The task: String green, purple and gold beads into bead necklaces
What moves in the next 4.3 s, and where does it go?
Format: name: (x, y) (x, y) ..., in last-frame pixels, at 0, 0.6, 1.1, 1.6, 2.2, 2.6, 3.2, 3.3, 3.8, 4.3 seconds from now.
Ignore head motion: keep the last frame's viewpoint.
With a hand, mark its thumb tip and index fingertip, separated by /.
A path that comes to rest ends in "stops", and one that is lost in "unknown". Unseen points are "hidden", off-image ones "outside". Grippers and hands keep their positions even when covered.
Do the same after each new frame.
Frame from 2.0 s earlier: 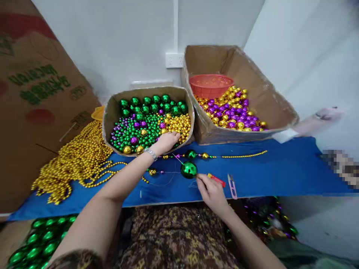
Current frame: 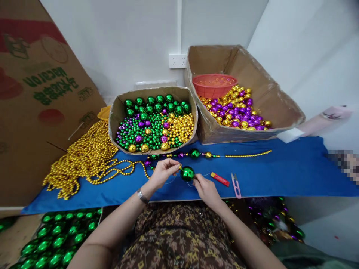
long beading needle: (181, 169) (185, 162) (196, 147) (183, 156) (183, 159) (184, 161) (180, 153) (181, 154) (178, 152) (177, 154)
small gold bead: (181, 167) hidden hidden hidden hidden hidden (200, 185) (200, 185) hidden hidden
medium purple bead: (164, 139) (164, 139) (166, 138) (164, 141) (165, 145) (170, 151) (188, 160) stops
small green bead: hidden hidden hidden hidden hidden hidden hidden hidden (164, 138) (167, 145)
left hand: (181, 164)/(180, 165) (183, 162)/(184, 162) (169, 140)/(166, 135) (162, 137)/(165, 134) (163, 141)/(166, 137) (171, 150)/(170, 141) (160, 139)/(161, 134) (157, 139)/(161, 137) (163, 137)/(165, 135) (166, 145)/(169, 140)
right hand: (195, 178)/(192, 180) (191, 172)/(187, 164) (199, 157)/(194, 158) (197, 168)/(193, 167) stops

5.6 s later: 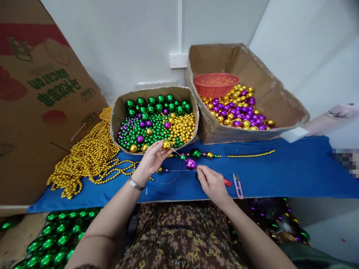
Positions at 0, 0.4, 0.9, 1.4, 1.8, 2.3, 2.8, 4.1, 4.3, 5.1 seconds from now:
long beading needle: (177, 153) (176, 155) (176, 155) hidden hidden hidden (180, 160) (165, 154) stops
medium purple bead: (191, 164) (189, 165) (188, 164) (187, 166) (183, 168) (184, 168) (189, 169) stops
medium gold bead: (167, 145) (166, 145) (169, 149) (173, 153) (171, 153) (173, 154) (178, 156) (173, 156) stops
left hand: (164, 141)/(166, 141) (162, 142)/(163, 143) (169, 147)/(166, 145) (172, 153)/(168, 150) (170, 150)/(165, 149) (173, 153)/(168, 150) (159, 145)/(162, 142) (156, 145)/(158, 142) (159, 145)/(160, 143) (160, 148)/(160, 145)
right hand: (198, 170)/(194, 170) (197, 171)/(193, 169) (196, 170)/(192, 168) (194, 171)/(191, 170) (192, 176)/(188, 174) (191, 175)/(190, 169) (192, 169)/(190, 164) stops

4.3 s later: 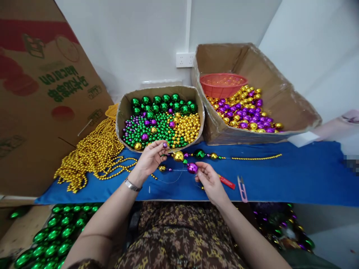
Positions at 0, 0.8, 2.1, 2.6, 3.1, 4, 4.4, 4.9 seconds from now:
long beading needle: (171, 153) (172, 154) hidden (199, 149) (319, 113) (310, 138) (249, 143) (212, 144)
large green bead: hidden hidden hidden (196, 175) (169, 169) (147, 164) hidden hidden
medium purple bead: (192, 168) (193, 169) (192, 181) (201, 183) hidden hidden hidden (164, 168)
small green bead: (185, 161) (185, 162) hidden hidden hidden hidden hidden (170, 169)
medium gold bead: (178, 156) (179, 157) (188, 174) (205, 179) (196, 172) (175, 168) stops
small purple bead: (165, 145) (166, 147) (186, 156) (204, 171) (183, 169) stops
partly beaded necklace thread: (163, 169) (163, 169) (174, 179) (165, 177) (156, 174) (141, 163) (149, 180) (170, 167)
left hand: (164, 144)/(165, 142) (165, 146)/(166, 144) (186, 158)/(185, 156) (196, 169)/(199, 152) (186, 177)/(188, 172) (169, 171)/(167, 167) (179, 158)/(178, 155) (192, 110)/(191, 103)
right hand: (198, 169)/(196, 165) (199, 170)/(197, 166) (192, 167)/(187, 160) (206, 151)/(197, 151) (289, 125)/(285, 123) (293, 143)/(293, 143) (240, 156)/(234, 153) (215, 162)/(208, 157)

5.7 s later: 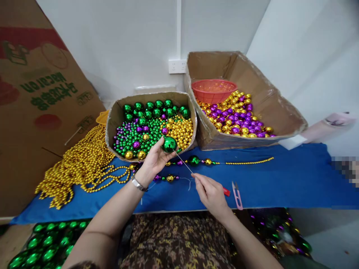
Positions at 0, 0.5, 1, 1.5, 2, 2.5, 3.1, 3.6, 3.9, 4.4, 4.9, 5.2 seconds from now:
long beading needle: (185, 163) (186, 170) (188, 179) (179, 157) (178, 156) (178, 158) (182, 157) (186, 156) (188, 155) (188, 156) (189, 154) (182, 157)
large green bead: (169, 145) (174, 158) (182, 172) (188, 169) (188, 169) (187, 171) (187, 171) (193, 172) (196, 171) (195, 172) (196, 169) (190, 169)
small gold bead: hidden hidden hidden hidden (170, 145) (170, 150) (179, 161) (189, 162) (191, 160) (191, 161) (191, 159) (185, 160)
left hand: (164, 136)/(168, 139) (175, 158)/(173, 149) (182, 173)/(180, 159) (168, 142)/(171, 141) (169, 145)/(171, 142) (169, 149)/(171, 147) (179, 161)/(179, 158) (164, 143)/(167, 142) (149, 131)/(150, 131) (124, 131)/(126, 130) (128, 139)/(127, 137) (126, 132)/(128, 132)
right hand: (197, 180)/(190, 175) (193, 180)/(187, 177) (192, 182)/(186, 180) (197, 179)/(192, 178) (197, 180)/(192, 179) (196, 181)/(192, 181) (197, 181)/(192, 179) (198, 180)/(197, 186) (201, 180)/(199, 185) (200, 180)/(197, 184) (201, 177)/(199, 183) (199, 179)/(195, 184)

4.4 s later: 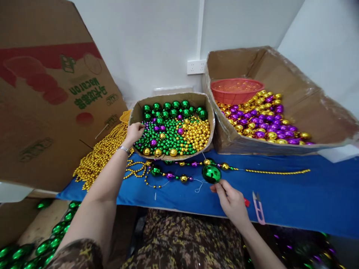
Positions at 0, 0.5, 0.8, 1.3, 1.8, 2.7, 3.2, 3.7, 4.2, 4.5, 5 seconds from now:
long beading needle: (204, 157) (205, 155) (198, 157) (199, 161) (201, 166) (211, 158) outside (202, 178) (200, 178) (201, 180) (199, 166)
large green bead: (211, 174) (213, 171) (207, 171) (201, 178) (205, 181) hidden hidden (205, 178) stops
small gold bead: (207, 162) (207, 160) (200, 161) (196, 169) hidden hidden hidden hidden hidden hidden hidden
medium purple bead: (181, 131) (181, 131) (181, 131) (181, 131) (181, 131) (205, 194) (201, 174) (187, 158) (186, 158) (192, 165) (208, 180)
left hand: (144, 129)/(145, 128) (146, 136)/(146, 135) (145, 130)/(146, 130) (200, 169)/(199, 168) (201, 155)/(198, 159) (208, 198)/(215, 190) (211, 181)/(213, 176) (184, 152)/(187, 152) (184, 155)/(184, 152) (195, 168)/(189, 157) (191, 160)/(192, 152)
right hand: (217, 183)/(213, 187) (218, 181)/(215, 187) (214, 182)/(211, 187) (208, 186)/(204, 191) (208, 177)/(203, 170) (215, 167)/(209, 165) (320, 166)/(305, 159) (218, 197)/(209, 191) (216, 197)/(208, 194) (213, 195)/(206, 192) (215, 191)/(208, 189)

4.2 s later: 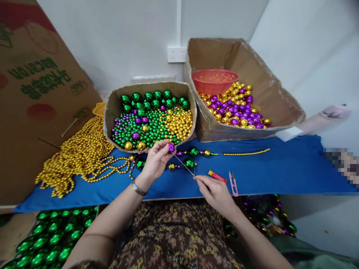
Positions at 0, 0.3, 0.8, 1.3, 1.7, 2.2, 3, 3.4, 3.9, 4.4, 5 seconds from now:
long beading needle: (185, 165) (186, 167) (183, 155) (186, 153) (185, 153) (183, 156) (179, 153) (175, 153) (176, 154) hidden hidden
medium purple bead: (171, 148) (176, 154) (192, 167) (195, 165) (195, 165) (192, 166) (191, 166) (189, 167) (189, 167) (190, 166) (188, 169)
small green bead: hidden hidden hidden hidden (176, 138) (174, 145) (184, 158) (182, 159) (181, 160) (183, 160) (183, 162)
medium gold bead: (158, 143) (158, 143) (158, 143) (158, 143) (158, 143) (158, 143) (158, 143) (162, 142) (166, 145) (174, 152) (178, 155)
left hand: (168, 145)/(168, 142) (179, 156)/(173, 147) (175, 149)/(175, 142) (174, 140)/(178, 140) (175, 137)/(176, 135) (175, 146)/(177, 141) (158, 128)/(159, 125) (160, 136)/(166, 137) (165, 138)/(170, 139) (174, 151)/(178, 146) (178, 157)/(181, 148)
right hand: (199, 181)/(193, 179) (197, 179)/(190, 177) (198, 175)/(192, 174) (202, 173)/(196, 172) (201, 174)/(195, 173) (201, 174)/(195, 172) (198, 173)/(192, 172) (196, 175)/(191, 172) (196, 175)/(191, 172) (197, 173)/(193, 172) (193, 173)/(190, 163)

